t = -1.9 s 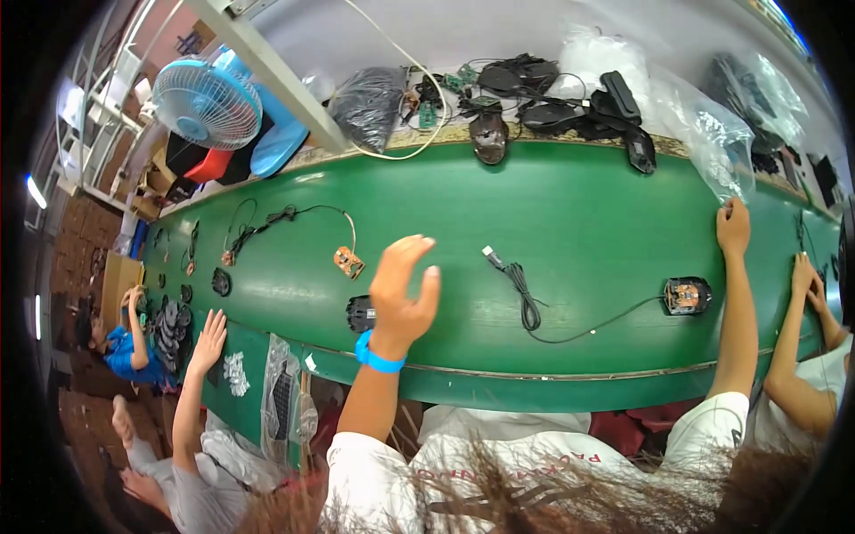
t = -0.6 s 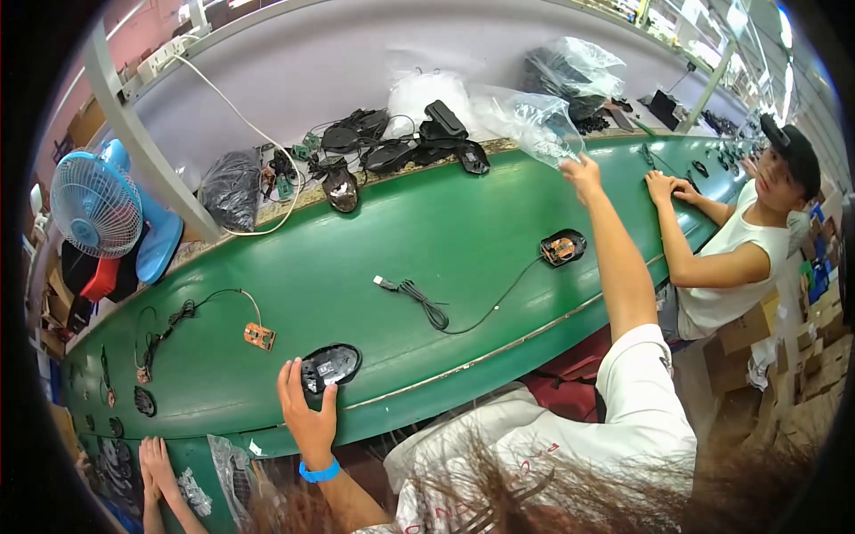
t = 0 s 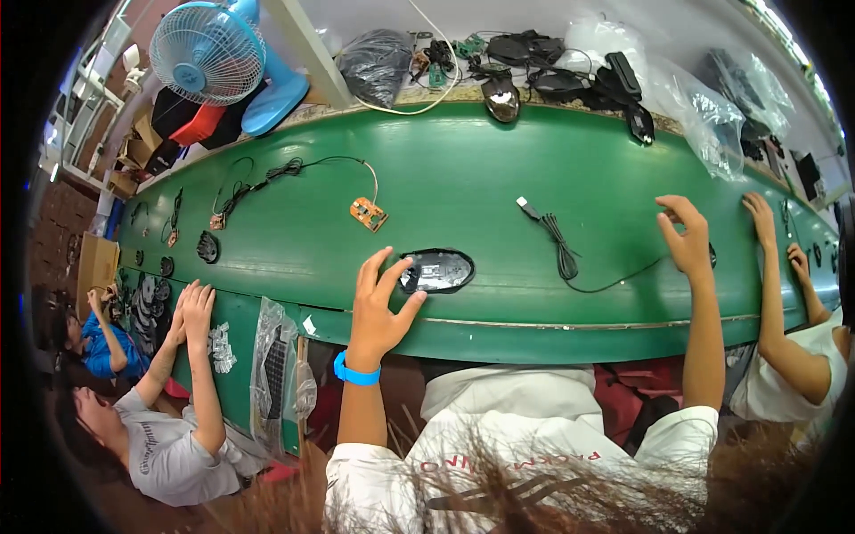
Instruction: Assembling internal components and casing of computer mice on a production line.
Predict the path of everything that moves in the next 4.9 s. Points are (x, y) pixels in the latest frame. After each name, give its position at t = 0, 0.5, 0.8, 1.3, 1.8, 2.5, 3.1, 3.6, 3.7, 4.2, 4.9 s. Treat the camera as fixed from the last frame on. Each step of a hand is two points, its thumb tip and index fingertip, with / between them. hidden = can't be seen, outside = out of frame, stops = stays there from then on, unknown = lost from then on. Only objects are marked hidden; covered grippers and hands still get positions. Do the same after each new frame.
black mouse bottom shell: (436, 271) (447, 268) (473, 272) stops
orange circuit board with USB cable: (369, 214) (369, 214) (369, 214) (370, 215) (387, 220) (410, 224) (411, 222) (446, 215) (450, 225) (470, 243) (491, 264)
left hand: (422, 294)/(410, 261) (433, 297)/(426, 271) (428, 294)/(419, 262) (360, 219)/(366, 192) (367, 224)/(375, 202) (387, 219)/(399, 201) (395, 226)/(391, 223) (429, 235)/(425, 234) (435, 242)/(432, 237) (424, 268)/(431, 250) (420, 282)/(420, 275)
right hand: (664, 215)/(662, 199) (638, 233)/(635, 222) (639, 232)/(636, 224) (640, 235)/(637, 227) (752, 279)/(782, 206) (522, 250)/(493, 221) (481, 235)/(472, 212) (439, 247)/(452, 214) (445, 253)/(456, 219) (481, 265)/(478, 236) (505, 285)/(498, 262)

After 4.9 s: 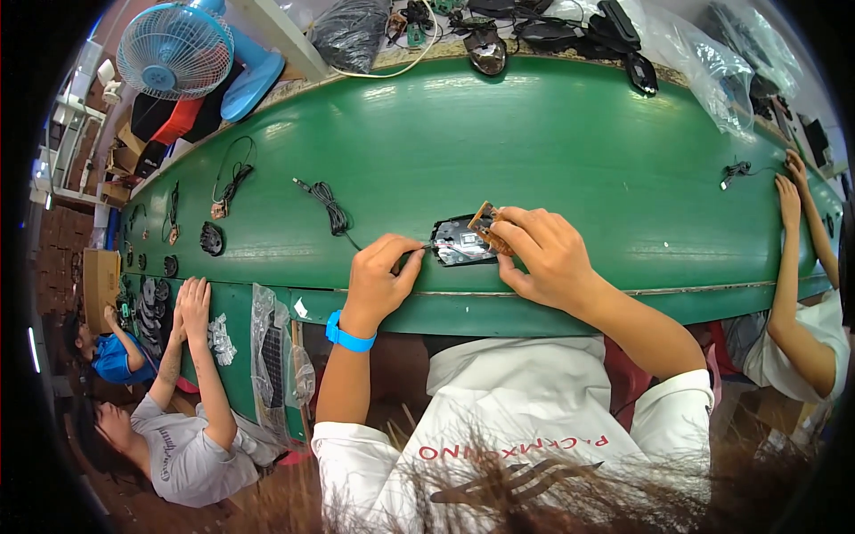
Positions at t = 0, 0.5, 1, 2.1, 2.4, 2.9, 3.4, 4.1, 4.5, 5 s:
black mouse bottom shell: (468, 240) (468, 240) (468, 240) (468, 240) (480, 237) (484, 240) (487, 238) (502, 242) (516, 242) (527, 238)
orange circuit board with USB cable: (490, 228) (492, 227) (496, 219) (489, 229) (489, 234) (494, 240) (494, 242) (500, 241) (507, 240) (520, 244)
left hand: (416, 252)/(415, 245) (424, 245)/(424, 239) (426, 250)/(429, 235) (461, 284)/(480, 251) stops
right hand: (508, 249)/(498, 225) (509, 251)/(498, 226) (519, 243)/(502, 217) (513, 247)/(493, 235) (514, 251)/(489, 241) (524, 257)/(493, 243) (526, 264)/(495, 246) (534, 270)/(502, 246) (531, 269)/(509, 246) (554, 275)/(532, 254)

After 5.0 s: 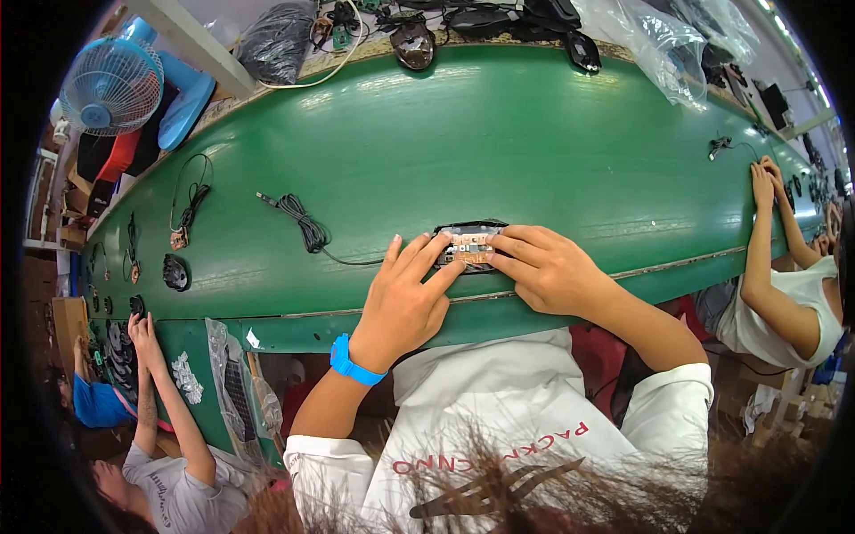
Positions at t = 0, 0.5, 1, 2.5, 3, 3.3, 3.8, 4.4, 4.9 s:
black mouse bottom shell: (476, 246) (475, 242) (484, 239) (485, 233) (487, 223) (488, 214) (490, 208) stops
orange circuit board with USB cable: (474, 248) (471, 246) (471, 248) (479, 251) (484, 253) (485, 253) (489, 256) (491, 262) (495, 255)
left hand: (433, 288)/(461, 262) (433, 293)/(462, 263) (431, 293)/(458, 264) (426, 268)/(437, 248) (438, 268)/(445, 249) (462, 277)/(468, 237) (473, 282)/(476, 238) (478, 295)/(477, 245) (479, 292)/(485, 238)
right hand: (516, 276)/(489, 257) (512, 278)/(489, 256) (508, 280)/(489, 257) (511, 277)/(482, 244) (512, 280)/(488, 245) (513, 278)/(492, 244) (518, 278)/(495, 246) (518, 283)/(499, 251) (522, 277)/(503, 246)

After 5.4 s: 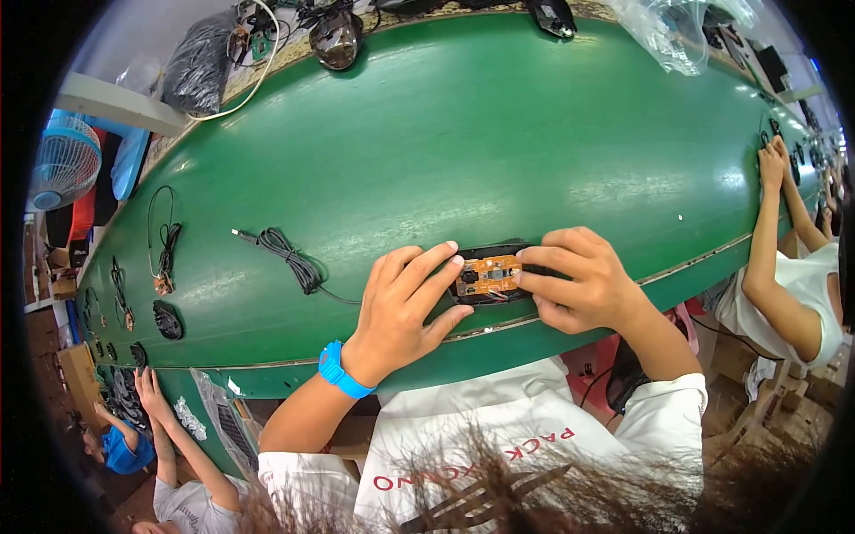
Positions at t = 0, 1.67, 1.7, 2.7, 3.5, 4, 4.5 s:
black mouse bottom shell: (494, 272) (503, 267) (504, 266) (523, 261) stops
orange circuit board with USB cable: (490, 275) (498, 268) (499, 267) (518, 263) stops
left hand: (459, 310)/(461, 261) (471, 290)/(481, 248) (472, 289)/(483, 247) (493, 281)/(503, 263) (490, 288)/(509, 244) (481, 286)/(496, 251) (499, 284)/(512, 258)
right hand: (544, 286)/(525, 273) (541, 292)/(528, 274) (543, 291)/(532, 274) (557, 291)/(541, 273) (539, 309)/(525, 290) (539, 311)/(526, 294) (541, 302)/(540, 290)

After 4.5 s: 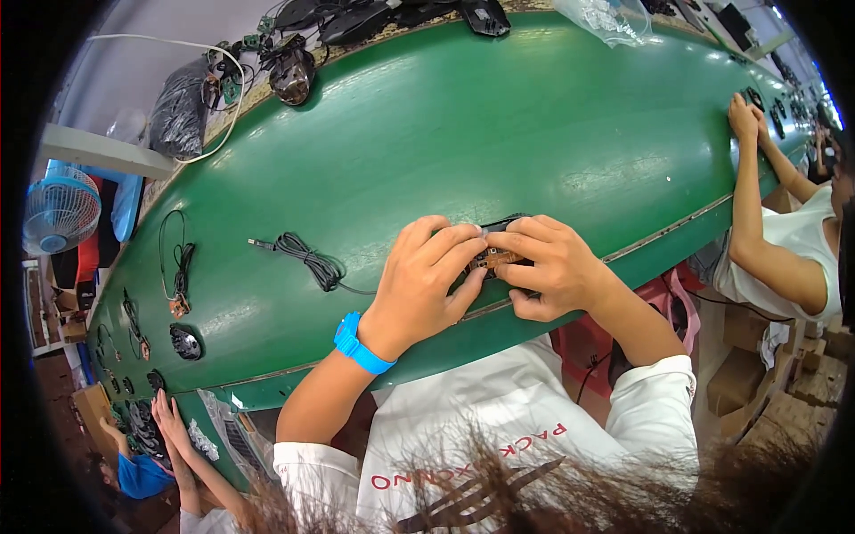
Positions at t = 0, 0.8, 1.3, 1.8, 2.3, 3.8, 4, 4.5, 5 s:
black mouse bottom shell: (492, 248) (509, 250) (511, 245) (520, 245) (524, 244) (540, 213) stops
orange circuit board with USB cable: (492, 255) (506, 251) (509, 246) (515, 247) (518, 245) (531, 217) stops
left hand: (475, 271)/(481, 247) (487, 262)/(486, 250) (493, 260)/(488, 247) (497, 263)/(495, 247) (501, 262)/(499, 246) (322, 338)/(308, 316) (311, 355)/(295, 338) (317, 358)/(300, 341) (289, 349)/(266, 334)
right hand: (517, 284)/(512, 272) (543, 281)/(527, 265) (541, 280)/(530, 259) (551, 278)/(541, 258) (553, 285)/(537, 257) (580, 208)/(568, 139) (597, 138)/(589, 86) (609, 36)/(607, 22) (608, 30)/(611, 30)

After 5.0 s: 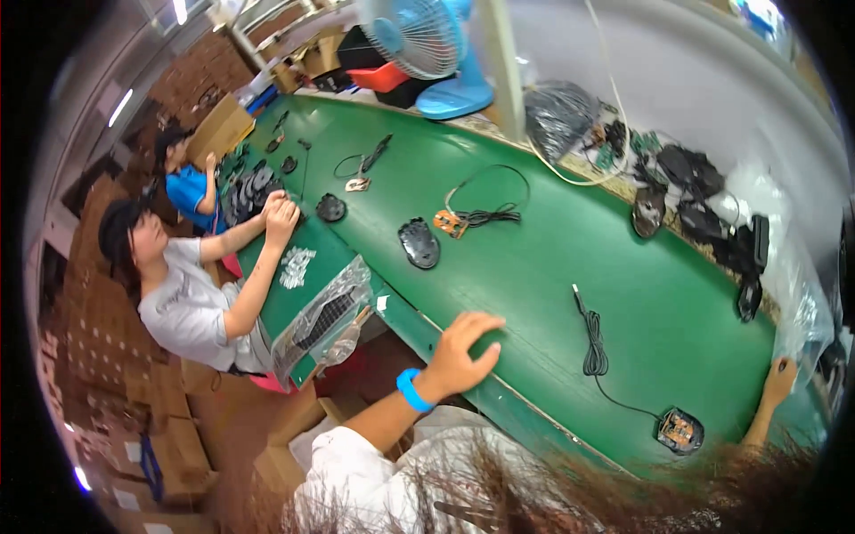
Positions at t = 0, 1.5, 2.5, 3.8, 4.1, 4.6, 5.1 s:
black mouse bottom shell: (418, 243) (495, 300) (524, 332) (533, 335) stops
orange circuit board with USB cable: (450, 224) (450, 224) (450, 224) (450, 224) (469, 230) (461, 250) (481, 289)
left hand: (490, 343)/(495, 321) (480, 321)/(477, 278) (512, 351)/(518, 316) (499, 339)/(510, 305) (491, 235)/(493, 196) (470, 266)/(463, 211) (466, 267)/(482, 255)
right hand: (782, 358)/(784, 359) (802, 373)/(805, 368) (533, 335)/(535, 329) (595, 366)/(595, 362) (585, 368)/(586, 365) (586, 369)/(587, 364) (528, 348)/(526, 320)

